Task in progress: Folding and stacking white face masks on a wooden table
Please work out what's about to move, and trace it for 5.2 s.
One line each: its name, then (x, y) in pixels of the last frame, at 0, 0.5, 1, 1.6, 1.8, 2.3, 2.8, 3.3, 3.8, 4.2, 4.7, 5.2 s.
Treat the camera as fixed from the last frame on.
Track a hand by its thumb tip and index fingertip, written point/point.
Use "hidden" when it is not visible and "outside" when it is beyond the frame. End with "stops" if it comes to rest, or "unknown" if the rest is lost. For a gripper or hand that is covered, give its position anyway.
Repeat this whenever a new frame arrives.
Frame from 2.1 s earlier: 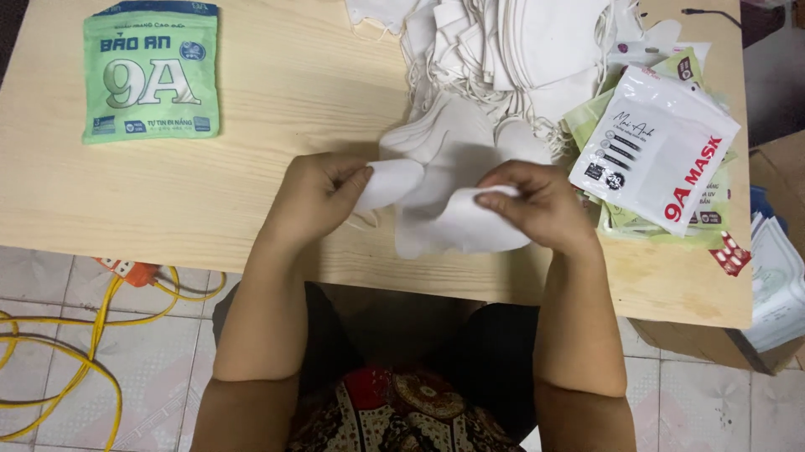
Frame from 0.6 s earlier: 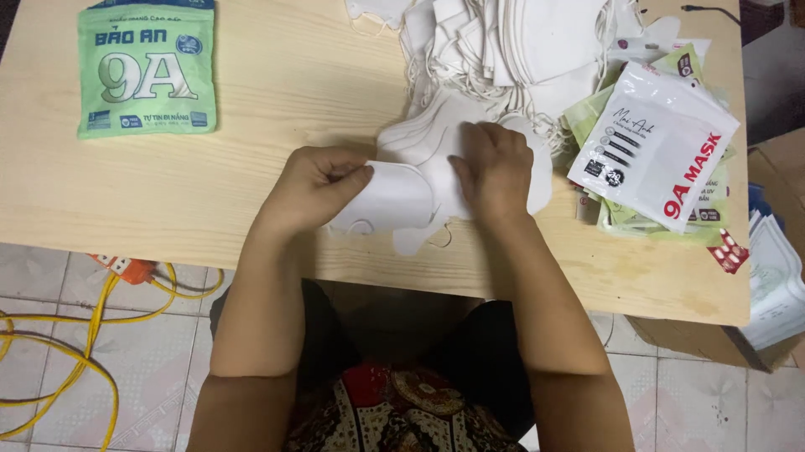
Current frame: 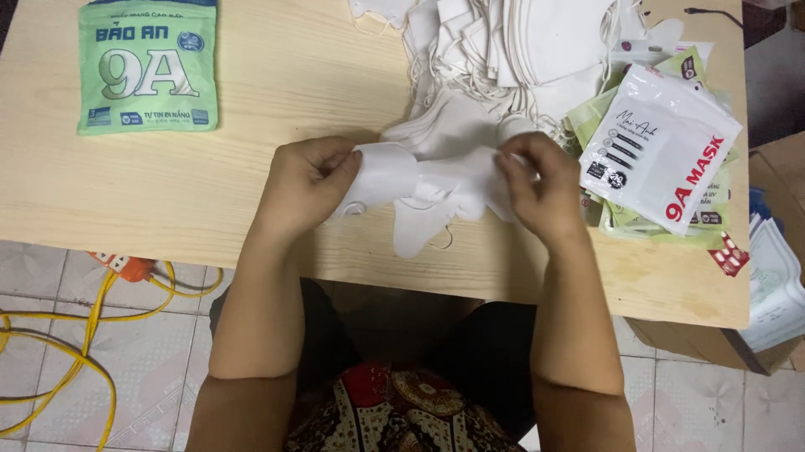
stack of white face masks: (380, 175) (416, 225) (415, 225) (396, 198) (391, 194) (392, 181) (403, 219) (400, 187) (386, 184) (384, 183) (383, 182) (394, 190)
white face mask: (465, 182) (424, 227) hidden hidden hidden hidden hidden hidden hidden hidden hidden hidden
white face mask: hidden hidden hidden (452, 147) (452, 146) (499, 224) (421, 228) hidden hidden hidden hidden hidden
white face mask: hidden hidden hidden hidden hidden hidden hidden hidden (448, 148) (449, 149) (451, 149) (458, 221)
left hand: (355, 157)/(364, 152) (405, 194)/(422, 192) (414, 197)/(425, 189) (380, 177)/(389, 167) (372, 172)/(378, 160) (371, 159)/(377, 147) (406, 181)/(416, 172) (381, 166)/(386, 155) (368, 160)/(376, 149) (365, 157)/(372, 146) (356, 160)/(362, 151) (387, 169)/(392, 161)
right hand: (499, 157)/(499, 154) (436, 199)/(435, 190) (435, 187)/(439, 179) (464, 152)/(477, 132) (460, 148)/(466, 143) (500, 169)/(520, 150) (432, 181)/(449, 166) (457, 146)/(463, 136) (461, 148)/(473, 130) (470, 134)/(470, 136) (473, 144)/(480, 137) (495, 179)/(496, 160)

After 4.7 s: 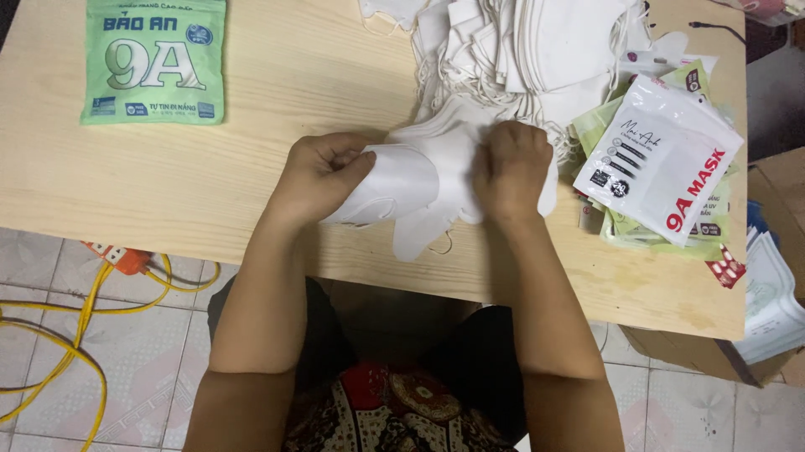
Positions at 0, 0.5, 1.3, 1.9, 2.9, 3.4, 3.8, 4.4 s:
stack of white face masks: (391, 183) (402, 191) (424, 217) (397, 192) (390, 183) (415, 214) (421, 221) (413, 204)
white face mask: (459, 153) (464, 224) (434, 220) hidden hidden hidden hidden hidden
white face mask: hidden hidden hidden (458, 151) (488, 163) (430, 224) (424, 226) hidden
left hand: (365, 161)/(371, 152) (396, 170)/(402, 163) (429, 190)/(434, 175) (387, 163)/(389, 151) (372, 155)/(378, 142) (409, 172)/(416, 164) (415, 174)/(425, 167) (411, 166)/(418, 155)
right hand: (481, 148)/(489, 142) (503, 184)/(505, 165) (437, 183)/(444, 172) (475, 152)/(489, 139) (536, 153)/(547, 143) (439, 188)/(442, 178) (438, 178)/(443, 176) (427, 185)/(436, 171)

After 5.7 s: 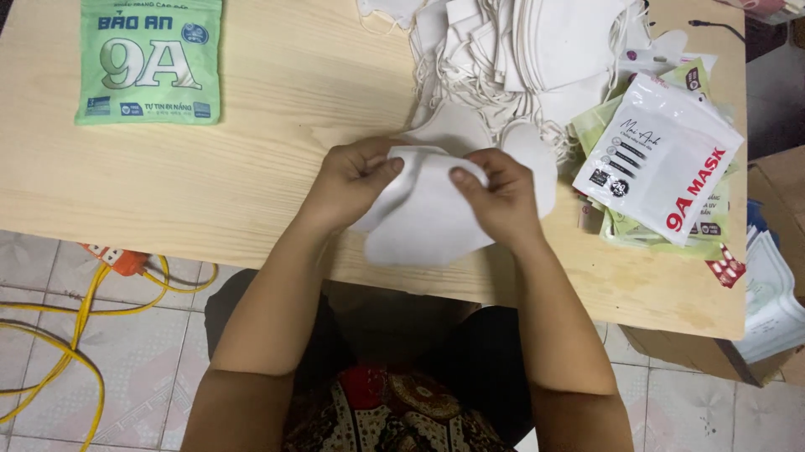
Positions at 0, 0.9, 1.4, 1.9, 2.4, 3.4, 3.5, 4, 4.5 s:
stack of white face masks: (409, 195) (373, 152) (359, 140) (415, 187) (416, 192) (360, 133) (374, 144) (421, 189) (418, 191)
white face mask: hidden (451, 140) (462, 151) (421, 194) hidden hidden hidden hidden hidden
white face mask: hidden hidden hidden (450, 123) (450, 123) (499, 133) (480, 164) (425, 192) hidden
left hand: (409, 159)/(417, 142) (340, 129)/(343, 111) (317, 117)/(320, 98) (396, 152)/(402, 135) (399, 152)/(410, 140) (324, 123)/(325, 102) (346, 128)/(347, 107) (400, 151)/(408, 144) (395, 152)/(408, 144)
right hand: (456, 172)/(464, 163) (465, 148)/(482, 133) (507, 139)/(512, 133) (456, 166)/(459, 165) (446, 169)/(449, 166) (547, 133)/(548, 126) (547, 141)/(546, 134) (450, 166)/(460, 171) (441, 170)/(459, 168)

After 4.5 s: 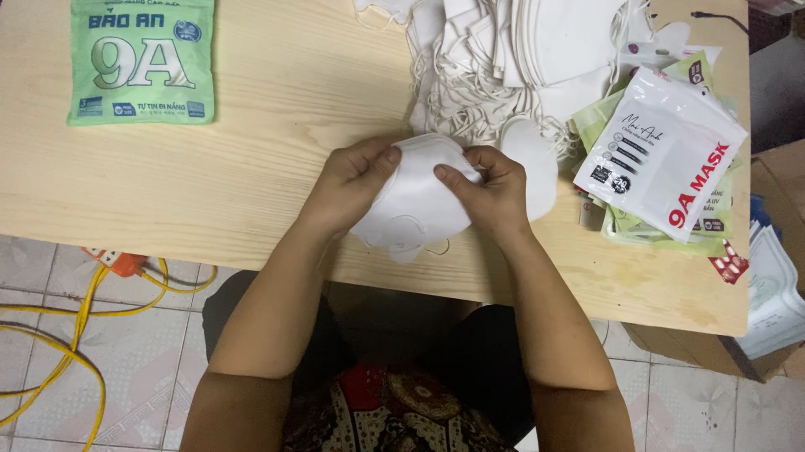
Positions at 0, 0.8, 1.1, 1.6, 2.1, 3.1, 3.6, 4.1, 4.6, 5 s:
stack of white face masks: (416, 191) (358, 134) (346, 129) (415, 180) (416, 188) (398, 159) (409, 194) (409, 179) (427, 147) (375, 171)
white face mask: hidden (411, 208) (417, 197) (426, 183) hidden hidden hidden hidden hidden hidden
left hand: (392, 151)/(406, 143) (313, 113)/(316, 88) (307, 110)/(306, 86) (394, 145)/(400, 128) (404, 154)/(407, 132) (335, 109)/(379, 144) (343, 98)/(376, 118) (394, 168)/(396, 153) (384, 118)/(329, 89) (355, 120)/(384, 123)
right hand: (440, 169)/(458, 167) (417, 197)/(425, 143) (436, 171)/(431, 155) (468, 159)/(473, 156) (449, 165)/(455, 161) (413, 196)/(412, 177) (429, 180)/(430, 159) (491, 157)/(492, 125) (456, 168)/(468, 147) (371, 225)/(386, 186)

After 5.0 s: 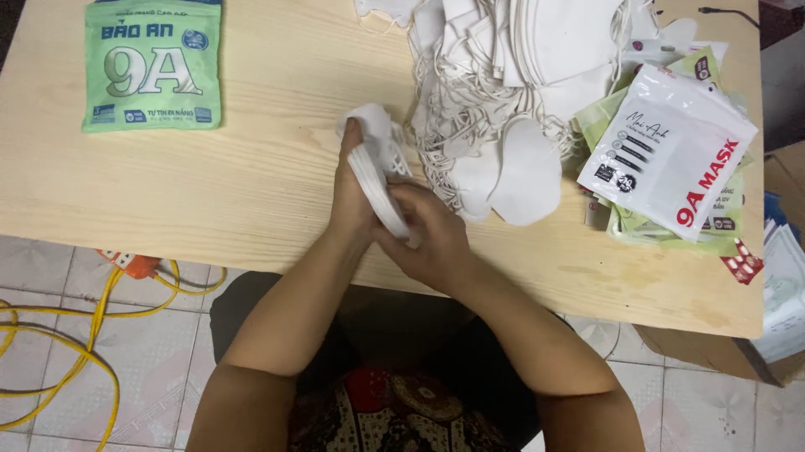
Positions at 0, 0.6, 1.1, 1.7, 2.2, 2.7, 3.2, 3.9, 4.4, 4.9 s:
stack of white face masks: (379, 173) (395, 187) (397, 190) (400, 190) (401, 192) stops
left hand: (359, 123)/(388, 126) (377, 122)/(402, 131) (379, 120)/(393, 126) stops
right hand: (375, 227)/(389, 187) (423, 199)/(419, 169) (421, 206)/(419, 182) (421, 206)/(419, 178) (423, 203)/(421, 173) (439, 192)/(426, 171) (436, 191)/(430, 164) (428, 200)/(419, 176) (436, 192)/(426, 164) (429, 197)/(426, 167)

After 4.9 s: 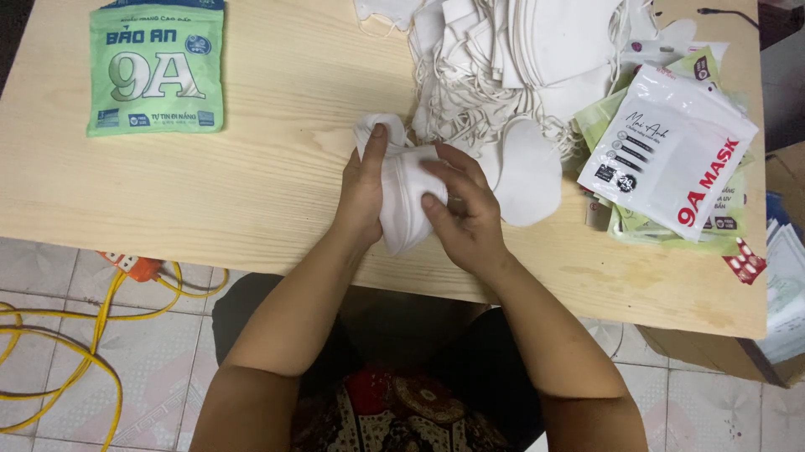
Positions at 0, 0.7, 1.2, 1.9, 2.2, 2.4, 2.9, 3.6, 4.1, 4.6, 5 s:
stack of white face masks: (406, 191) (406, 183) (419, 143) (382, 141) (236, 85) (168, 81) (120, 75) (480, 138) (516, 161) (487, 181) (417, 204)
white 9A MASK bag: (668, 151) (668, 151) (668, 151) (668, 151) (673, 147) (679, 141) (433, 219) (371, 213) (334, 195) (319, 184) (323, 185)
left hand: (382, 117)/(390, 123) (390, 124)/(379, 124) (393, 176)/(399, 170) (408, 125)/(395, 114) (282, 124)/(276, 119) (228, 106)/(227, 108) (197, 101)/(179, 103) (434, 213)/(417, 177) (399, 213)/(403, 153) (371, 199)/(369, 165) (372, 173)/(377, 149)
right hand: (429, 197)/(425, 166) (408, 219)/(448, 142) (453, 183)/(471, 145) (470, 175)/(477, 134) (598, 199)/(632, 156) (624, 191)/(628, 173) (392, 188)/(394, 195) (491, 156)/(505, 145) (520, 174)/(529, 165) (499, 196)/(513, 165) (440, 205)/(436, 180)

